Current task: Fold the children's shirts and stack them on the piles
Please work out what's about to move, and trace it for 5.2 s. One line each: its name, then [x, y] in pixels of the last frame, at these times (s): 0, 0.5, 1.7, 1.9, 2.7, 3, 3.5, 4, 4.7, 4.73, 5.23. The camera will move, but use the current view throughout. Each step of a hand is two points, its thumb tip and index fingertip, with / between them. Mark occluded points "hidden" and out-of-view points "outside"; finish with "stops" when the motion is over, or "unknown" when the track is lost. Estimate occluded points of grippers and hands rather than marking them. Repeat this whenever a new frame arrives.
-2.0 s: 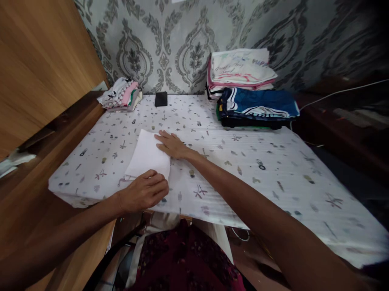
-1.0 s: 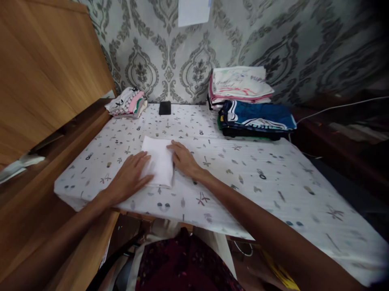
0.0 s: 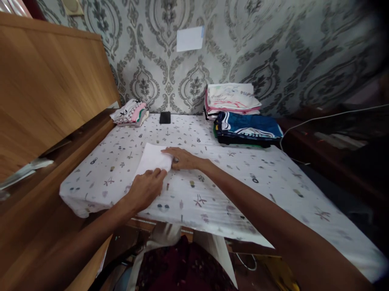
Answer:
plain white folded shirt: [153, 162] [161, 155] [180, 173] [179, 174] [249, 122] [253, 108] [253, 119] [246, 123] [251, 121] stops
left hand: [157, 182]/[163, 178] [142, 146]/[133, 136] [160, 163]/[154, 160] [162, 164]/[157, 163] [225, 108]/[217, 104] [230, 96]/[226, 91] [235, 111]/[236, 107] [249, 127]/[243, 118] [139, 107]/[137, 104] [133, 107]/[129, 104] [125, 105]/[125, 105]
right hand: [172, 166]/[161, 151] [180, 142]/[181, 140] [199, 168]/[204, 167] [200, 172]/[203, 173] [279, 120]/[278, 124] [281, 106]/[281, 108] [277, 118]/[277, 114] [247, 119]/[244, 116] [260, 123]/[252, 122] [261, 126]/[253, 126] unknown

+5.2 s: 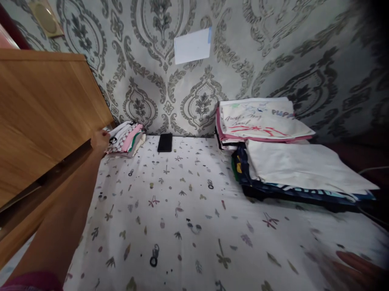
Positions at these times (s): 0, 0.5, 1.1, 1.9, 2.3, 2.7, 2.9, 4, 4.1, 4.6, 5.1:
white shirt with orange emblem: hidden [154, 152] outside outside outside outside outside [217, 289] [219, 281] [218, 266] outside
left hand: [110, 134]/[110, 135] [128, 105]/[122, 120] outside outside [167, 246]/[175, 238] [95, 288]/[103, 249] [105, 282]/[108, 268] [150, 248]/[146, 240] [157, 217]/[152, 211] [168, 214]/[168, 205] outside

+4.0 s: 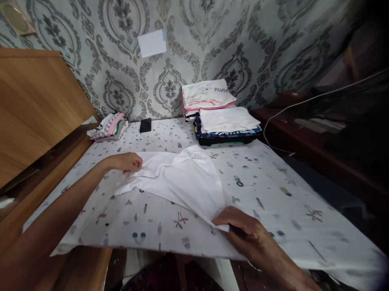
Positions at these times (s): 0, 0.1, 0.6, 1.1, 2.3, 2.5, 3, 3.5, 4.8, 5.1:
white shirt with orange emblem: [176, 178] [177, 175] [179, 173] [168, 189] [172, 195] [167, 186] [164, 178] [159, 181] [162, 187] [163, 186]
left hand: [139, 174]/[136, 173] [141, 159]/[138, 157] [150, 160]/[150, 159] [94, 220]/[89, 222] [148, 138]/[148, 138] [140, 132]/[139, 131] [123, 155]/[121, 157] [115, 174]/[110, 176] [148, 152]/[147, 144] [144, 145]/[143, 142]
right hand: [223, 223]/[212, 226] [224, 224]/[213, 228] [226, 222]/[214, 224] [237, 239]/[227, 243] [197, 143]/[196, 143] [198, 138]/[196, 137] [145, 193]/[145, 188] [116, 227]/[110, 229] [172, 154]/[171, 149] [180, 150]/[180, 145]

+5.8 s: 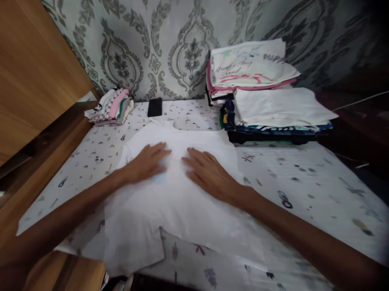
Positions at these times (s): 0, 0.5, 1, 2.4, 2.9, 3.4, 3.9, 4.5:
white shirt with orange emblem: [176, 190] [175, 191] [173, 200] [176, 192] [171, 199] [169, 200] [165, 200] [171, 195]
left hand: [164, 164]/[168, 150] [131, 220]/[145, 202] [137, 280]/[145, 273] [143, 121]/[141, 121] [123, 176]/[131, 161] [141, 166]/[144, 162] [129, 155]/[133, 158] [140, 160]/[135, 144]
right hand: [190, 171]/[183, 159] [224, 267]/[208, 254] [237, 285]/[221, 271] [224, 137]/[216, 138] [229, 177]/[218, 176] [198, 182]/[190, 170] [161, 178]/[152, 178] [202, 167]/[197, 161]

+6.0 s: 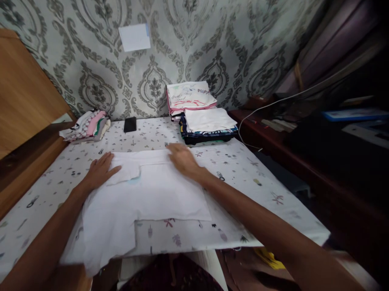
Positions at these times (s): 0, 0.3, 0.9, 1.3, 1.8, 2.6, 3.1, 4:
white shirt with orange emblem: [149, 189] [150, 188] [151, 188] [149, 190] [149, 188] [145, 194] [143, 178] [148, 174]
left hand: [117, 166]/[113, 156] [118, 166]/[111, 155] [132, 161]/[130, 151] [145, 174]/[147, 161] [145, 174]/[147, 163] [88, 260]/[104, 245] [98, 165]/[100, 166] [99, 174]/[100, 165]
right hand: [170, 154]/[165, 149] [167, 162]/[170, 152] [175, 160]/[179, 149] [173, 166]/[170, 157] [178, 164]/[178, 155] [209, 223]/[196, 219] [192, 178]/[196, 181] [192, 185]/[191, 177]

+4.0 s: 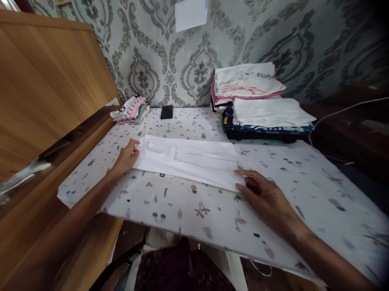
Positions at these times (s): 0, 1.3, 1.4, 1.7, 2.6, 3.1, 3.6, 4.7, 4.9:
white shirt with orange emblem: [184, 160] [186, 159] [185, 160] [182, 161] [182, 161] [184, 161] [184, 160] [178, 157] [175, 157]
left hand: [139, 150]/[140, 143] [165, 151]/[167, 145] [173, 163]/[175, 152] [168, 163]/[170, 150] [193, 176]/[199, 160] [211, 205]/[219, 180] [220, 180]/[224, 168] [189, 137]/[192, 135] [186, 138]/[187, 136]
right hand: [236, 182]/[234, 173] [238, 183]/[233, 177] [238, 183]/[233, 177] [237, 184]/[234, 177] [244, 184]/[237, 176] [245, 185]/[239, 175] [248, 177]/[245, 176] [198, 169]/[193, 166] [181, 167]/[176, 163]

